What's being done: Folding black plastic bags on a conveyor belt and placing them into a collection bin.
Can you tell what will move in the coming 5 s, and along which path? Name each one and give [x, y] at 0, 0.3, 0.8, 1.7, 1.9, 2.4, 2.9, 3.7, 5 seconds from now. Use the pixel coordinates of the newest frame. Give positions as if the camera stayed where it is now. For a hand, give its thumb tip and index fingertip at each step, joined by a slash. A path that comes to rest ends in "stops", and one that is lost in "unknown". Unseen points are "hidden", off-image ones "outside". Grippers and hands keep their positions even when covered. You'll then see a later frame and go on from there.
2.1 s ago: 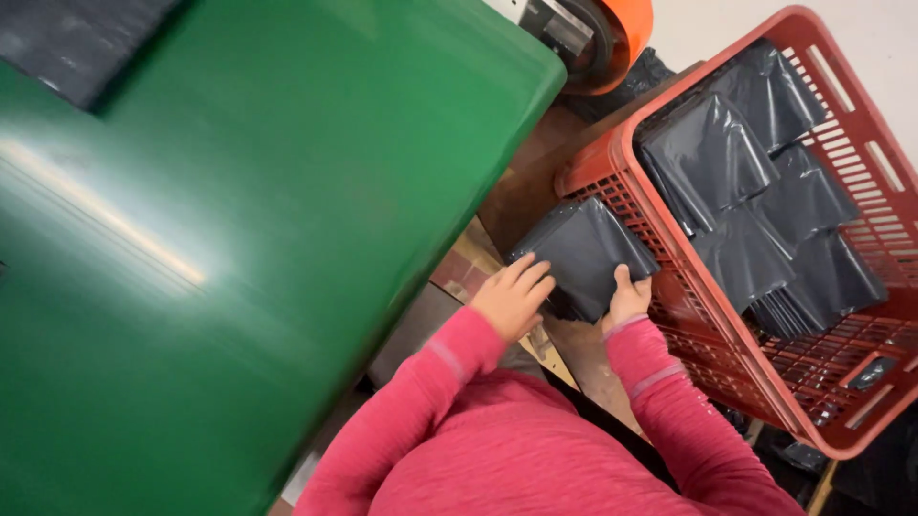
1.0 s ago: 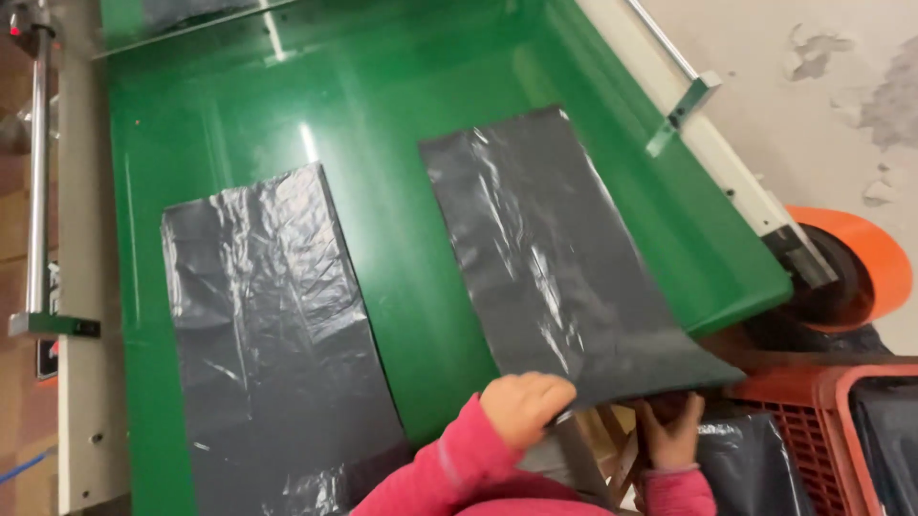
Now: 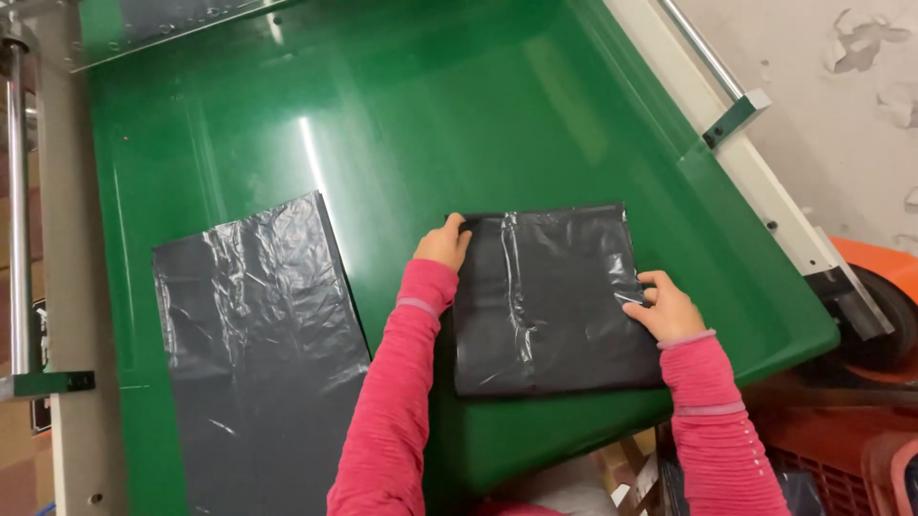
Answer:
black plastic bag: [548, 301] [547, 303] [537, 309] [546, 402] [557, 437] [589, 460] [603, 454] stops
black plastic bag: [261, 365] [261, 365] [261, 365] [261, 365] [261, 365] [261, 365] [261, 365] [278, 492] [346, 450]
left hand: [467, 230]/[458, 221] [469, 234]/[458, 222] [476, 290]/[506, 287] [482, 468]/[479, 453] outside/[515, 503] [533, 479]/[513, 461] outside outside [212, 512]/[256, 470]
right hand: [628, 308]/[643, 280] [606, 260]/[623, 223] [583, 266]/[591, 254] [578, 473]/[573, 442] outside/[523, 494] outside/[630, 504] outside outside [331, 414]/[321, 400]

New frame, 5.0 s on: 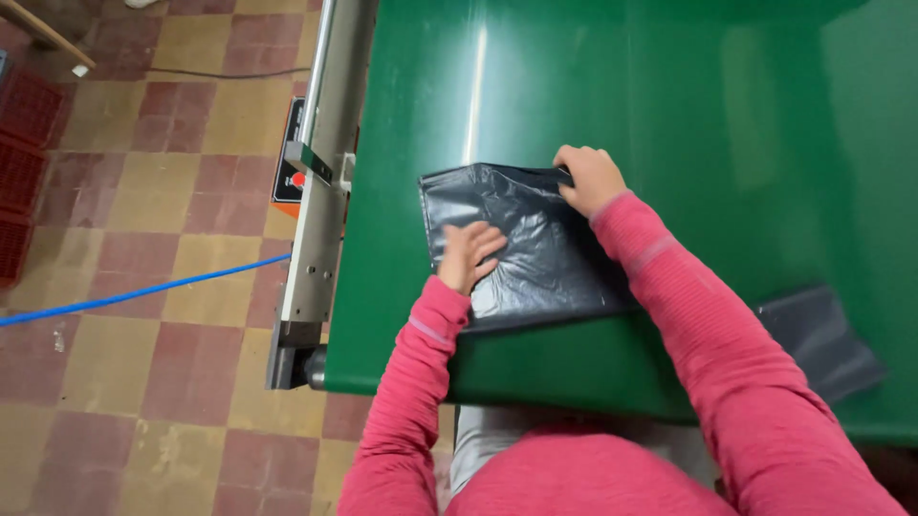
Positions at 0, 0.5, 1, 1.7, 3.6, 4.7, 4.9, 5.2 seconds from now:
black plastic bag: [534, 247] [538, 271] [594, 289] [699, 306] hidden hidden hidden hidden
black plastic bag: hidden hidden hidden hidden outside [861, 260] [816, 242] [822, 240]
left hand: [458, 228]/[482, 218] [471, 314]/[440, 266] [543, 317]/[545, 323] [697, 300]/[686, 287] [783, 443]/[811, 411] [785, 186]/[769, 171] [737, 157]/[714, 143] [743, 165]/[718, 147]
right hand: [567, 195]/[565, 177] [614, 298]/[607, 289] [558, 362]/[549, 343] [729, 327]/[765, 317] outside outside [915, 282]/outside [898, 189]/outside

